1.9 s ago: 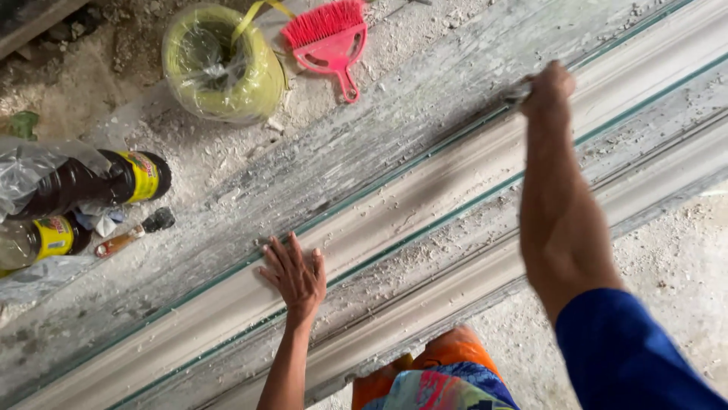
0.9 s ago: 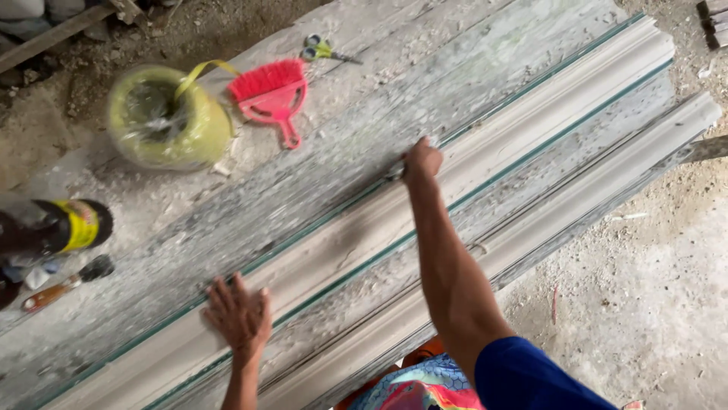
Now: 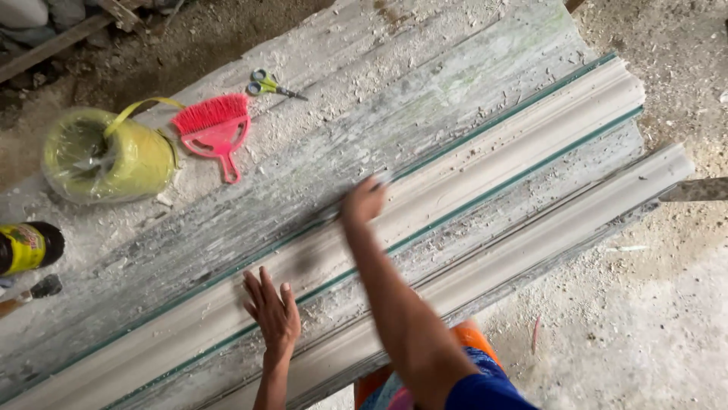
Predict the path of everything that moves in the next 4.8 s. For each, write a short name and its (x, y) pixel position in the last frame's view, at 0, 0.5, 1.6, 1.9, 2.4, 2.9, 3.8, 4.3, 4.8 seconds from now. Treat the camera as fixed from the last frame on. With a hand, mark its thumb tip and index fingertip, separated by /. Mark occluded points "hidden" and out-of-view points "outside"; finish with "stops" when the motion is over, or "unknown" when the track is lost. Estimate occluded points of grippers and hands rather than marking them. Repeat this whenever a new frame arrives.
metal scraper with a dark and yellow handle: (362, 196) (393, 180) (672, 0) (560, 27) outside outside (724, 24) (651, 48) (498, 132)
left hand: (285, 284)/(260, 266) (295, 286)/(265, 276) (400, 247)/(367, 254) (406, 257)/(372, 265) (414, 248)/(378, 256) (423, 265)/(391, 273) (434, 265)/(403, 270) (435, 241)/(408, 242) (422, 229)/(391, 230)
right hand: (373, 177)/(380, 183) (409, 152)/(415, 158) outside (567, 9)/(556, 25) outside outside (714, 18)/(698, 27) (639, 60)/(620, 57) (489, 145)/(474, 138)

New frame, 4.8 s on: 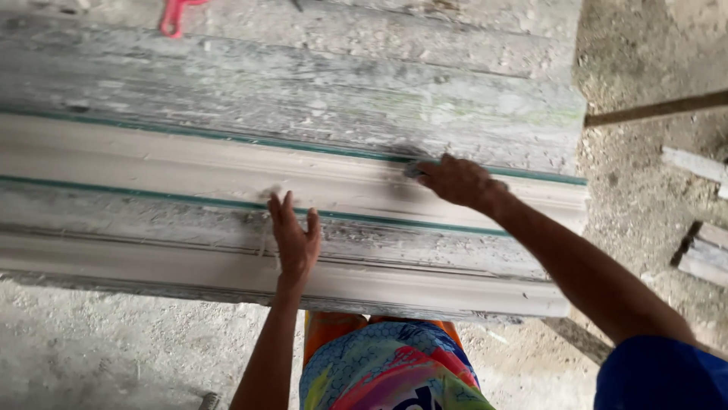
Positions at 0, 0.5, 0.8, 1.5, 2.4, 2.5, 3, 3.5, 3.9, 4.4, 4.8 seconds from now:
metal scraper with a dark and yellow handle: (438, 174) (273, 151) (340, 159) (12, 106) outside outside outside outside outside outside outside
left hand: (314, 209)/(287, 191) (269, 251)/(240, 232) (204, 257)/(179, 234) outside outside outside outside outside outside outside outside
right hand: (420, 180)/(417, 164) (257, 158)/(262, 152) (328, 166)/(332, 154) (0, 115)/(21, 107) outside outside outside outside outside outside outside

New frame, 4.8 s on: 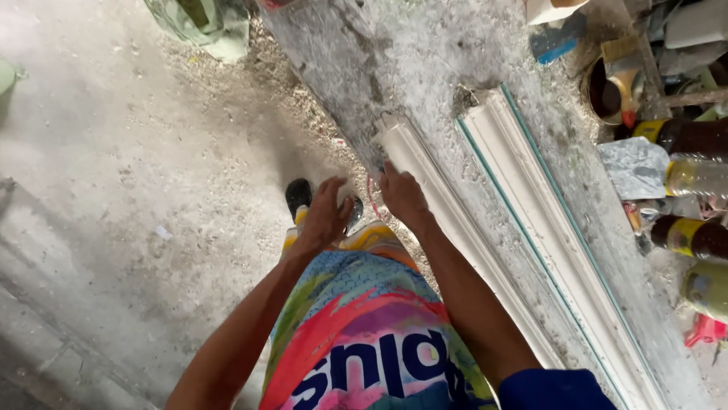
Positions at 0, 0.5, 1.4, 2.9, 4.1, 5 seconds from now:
metal scraper with a dark and yellow handle: (384, 169) (392, 183) (411, 186) (379, 209) (369, 140) (385, 138)
left hand: (348, 198)/(343, 179) (347, 190)/(340, 172) (358, 176)/(349, 160) (371, 93)/(378, 81) (373, 135)/(425, 133) (378, 119)/(428, 128)
right hand: (381, 176)/(387, 163) (387, 190)/(392, 172) (408, 196)/(413, 192) (364, 199)/(365, 203) (397, 153)/(391, 161) (404, 154)/(400, 166)

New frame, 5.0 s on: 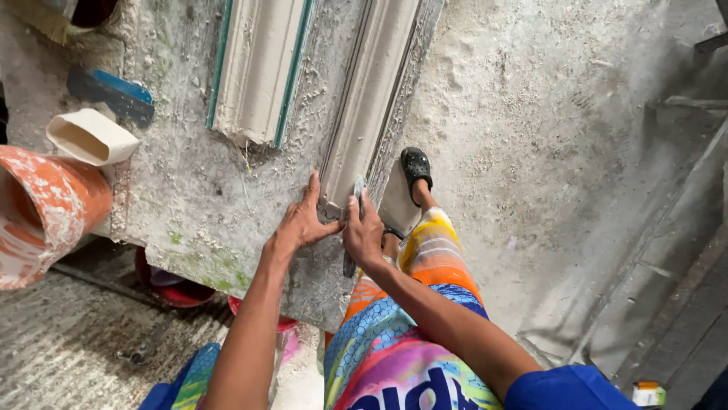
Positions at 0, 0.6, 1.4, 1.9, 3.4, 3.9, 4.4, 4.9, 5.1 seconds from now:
metal scraper with a dark and yellow handle: (355, 219) (419, 33) (401, 73) (424, 2) outside outside outside outside outside
left hand: (341, 228)/(308, 168) (371, 164)/(334, 127) (374, 69)/(347, 53) (382, 95)/(356, 67) outside outside outside outside outside
right hand: (355, 193)/(365, 180) outside/(408, 10) (406, 39)/(394, 54) outside outside outside outside outside outside

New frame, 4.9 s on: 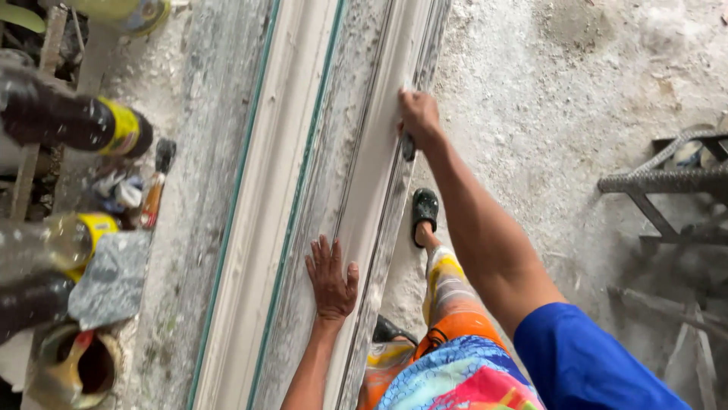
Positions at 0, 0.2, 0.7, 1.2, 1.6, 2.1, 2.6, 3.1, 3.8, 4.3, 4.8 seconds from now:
metal scraper with a dark and yellow handle: (407, 125) (428, 32) (410, 132) (367, 328) (403, 170) (369, 314) (383, 237) (421, 63) (409, 121) (418, 75) outside
left hand: (353, 264)/(335, 239) (365, 218)/(347, 194) (360, 213)/(349, 189) (333, 306)/(320, 280) (350, 319)/(329, 290) (342, 315)/(329, 287) (342, 319)/(328, 291) (366, 196)/(340, 172) (370, 143)/(361, 124) (380, 144)/(364, 123) (381, 141)/(367, 120)
right hand: (404, 90)/(399, 108) outside/(420, 11) (413, 96)/(401, 115) (368, 306)/(357, 320) (416, 158)/(400, 157) (381, 302)/(368, 309) (398, 219)/(383, 220) (437, 40)/(420, 49) (407, 99)/(401, 120) (418, 41)/(410, 64) outside

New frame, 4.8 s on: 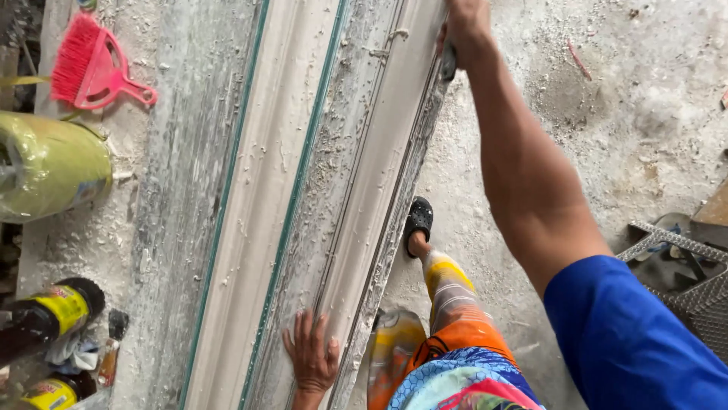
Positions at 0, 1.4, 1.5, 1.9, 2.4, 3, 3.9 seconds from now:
metal scraper with a dark and yellow handle: (449, 46) (406, 216) (385, 273) (395, 227) outside (427, 92) (445, 82)
left hand: (334, 338)/(322, 312) (343, 301)/(333, 273) (343, 299)/(334, 273) (345, 303)/(334, 276) (380, 159)/(362, 134) (397, 104)/(387, 82) (399, 105)/(388, 80)
right hand: outside/(447, 21) (417, 189)/(400, 195) (401, 249)/(387, 253) (409, 213)/(394, 217) outside (427, 68)/(421, 98) (450, 33)/(437, 61)

